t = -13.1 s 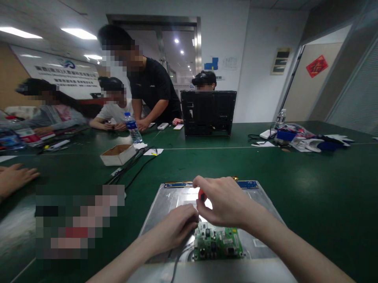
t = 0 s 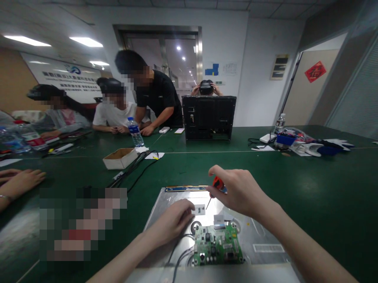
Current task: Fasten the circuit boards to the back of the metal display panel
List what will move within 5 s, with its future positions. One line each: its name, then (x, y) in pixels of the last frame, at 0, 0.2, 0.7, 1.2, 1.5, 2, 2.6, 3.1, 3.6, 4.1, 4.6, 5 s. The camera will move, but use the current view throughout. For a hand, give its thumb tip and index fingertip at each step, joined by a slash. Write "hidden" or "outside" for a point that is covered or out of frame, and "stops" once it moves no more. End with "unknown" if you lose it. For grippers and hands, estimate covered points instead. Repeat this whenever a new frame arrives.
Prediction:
orange and black screwdriver: (216, 186) (223, 188) (235, 196) (231, 199) (228, 203) (227, 211) (226, 215) (226, 219) (227, 211) (213, 214) (213, 224) (210, 225)
left hand: (191, 214)/(193, 216) (191, 213)/(197, 214) (193, 212)/(196, 217) (180, 223)/(181, 233) (186, 249)/(189, 258) (194, 257)/(196, 265) (195, 257)/(199, 266) (192, 257)/(196, 270) (193, 260)/(199, 269) (192, 264)/(197, 257) stops
right hand: (208, 189)/(209, 179) (216, 189)/(217, 181) (232, 192)/(233, 189) (226, 193)/(230, 192) (225, 196)/(229, 197) (228, 204)/(229, 204) (226, 208)/(227, 207) (226, 211)/(226, 203) (226, 203)/(231, 200) (206, 204)/(212, 205) (207, 215)/(210, 208) (201, 221)/(204, 211)

